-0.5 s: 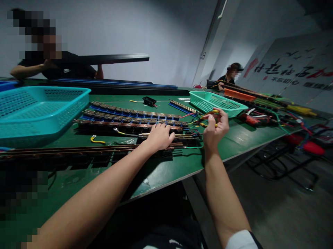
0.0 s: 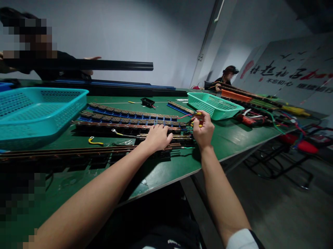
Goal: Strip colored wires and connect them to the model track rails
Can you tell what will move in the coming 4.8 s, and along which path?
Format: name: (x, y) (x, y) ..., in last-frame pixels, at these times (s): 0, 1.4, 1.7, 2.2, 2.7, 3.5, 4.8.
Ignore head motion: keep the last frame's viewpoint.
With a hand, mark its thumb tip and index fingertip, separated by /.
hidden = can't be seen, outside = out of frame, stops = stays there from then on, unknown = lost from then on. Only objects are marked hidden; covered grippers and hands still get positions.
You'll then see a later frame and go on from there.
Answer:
yellow and black pliers: (196, 118) (192, 122) (187, 129) (182, 128) (195, 121) (198, 131) (184, 139)
right hand: (196, 119)/(197, 112) (192, 123)/(188, 118) (183, 128)/(177, 123) (179, 129)/(175, 125) (192, 118)/(192, 117) (204, 129)/(205, 123) (180, 139)/(176, 137)

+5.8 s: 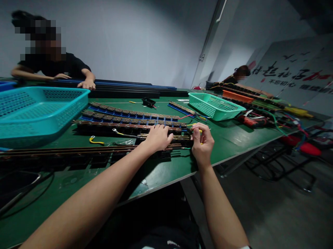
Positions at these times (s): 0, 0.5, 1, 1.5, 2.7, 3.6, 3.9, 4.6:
yellow and black pliers: (196, 133) (199, 133) (203, 132) (201, 132) (206, 141) (203, 144) (207, 141) (212, 141)
right hand: (196, 130)/(193, 130) (208, 125)/(203, 128) (216, 125)/(209, 125) (211, 125)/(207, 124) (201, 139)/(199, 141) (195, 145)/(194, 147) (205, 138)/(203, 139) (228, 136)/(223, 137)

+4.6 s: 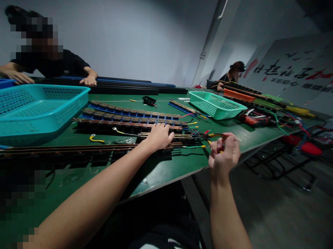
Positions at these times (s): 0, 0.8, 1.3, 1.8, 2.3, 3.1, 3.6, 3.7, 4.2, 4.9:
yellow and black pliers: (213, 140) (208, 153) (198, 155) (198, 156) (205, 154) (193, 109) (190, 109) (190, 110) (191, 109) (178, 120)
right hand: (230, 135)/(225, 135) (229, 154)/(220, 149) (203, 164)/(198, 165) (201, 167)/(196, 170) (220, 160)/(213, 157) (195, 101)/(193, 98) (190, 104)/(189, 102) (191, 104)/(190, 103) (190, 104)/(190, 104) (171, 118)/(171, 120)

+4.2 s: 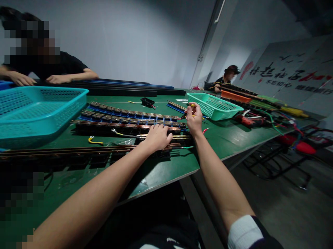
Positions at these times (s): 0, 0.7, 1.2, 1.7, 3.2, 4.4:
yellow and black pliers: (188, 111) (176, 121) (181, 116) (187, 112) (183, 124) (204, 120)
right hand: (188, 106)/(188, 105) (170, 120)/(170, 121) (174, 114)/(174, 117) (186, 106)/(186, 108) (178, 121)/(176, 126) (215, 115)/(209, 113)

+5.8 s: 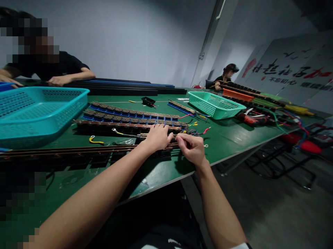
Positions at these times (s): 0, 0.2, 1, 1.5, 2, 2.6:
yellow and black pliers: (184, 142) (182, 144) (199, 134) (203, 134) (211, 138) (213, 140)
right hand: (178, 138)/(174, 142) (175, 141)/(171, 143) (206, 127)/(200, 131) (219, 126)/(211, 132) (225, 136)/(220, 134) (226, 137)/(218, 138)

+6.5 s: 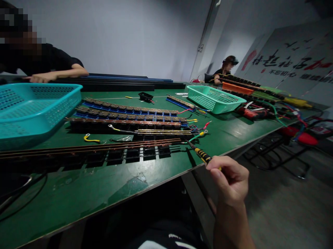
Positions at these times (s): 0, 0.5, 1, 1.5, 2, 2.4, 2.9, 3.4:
yellow and black pliers: (203, 156) (218, 147) (193, 103) (188, 103) (184, 108) (182, 109) (198, 103) (200, 110)
right hand: (208, 168)/(206, 171) (232, 159)/(234, 143) (196, 95)/(194, 93) (188, 98)/(187, 97) (179, 104)/(179, 109) (175, 107)/(175, 111) (206, 98)/(202, 98) (205, 109)/(203, 106)

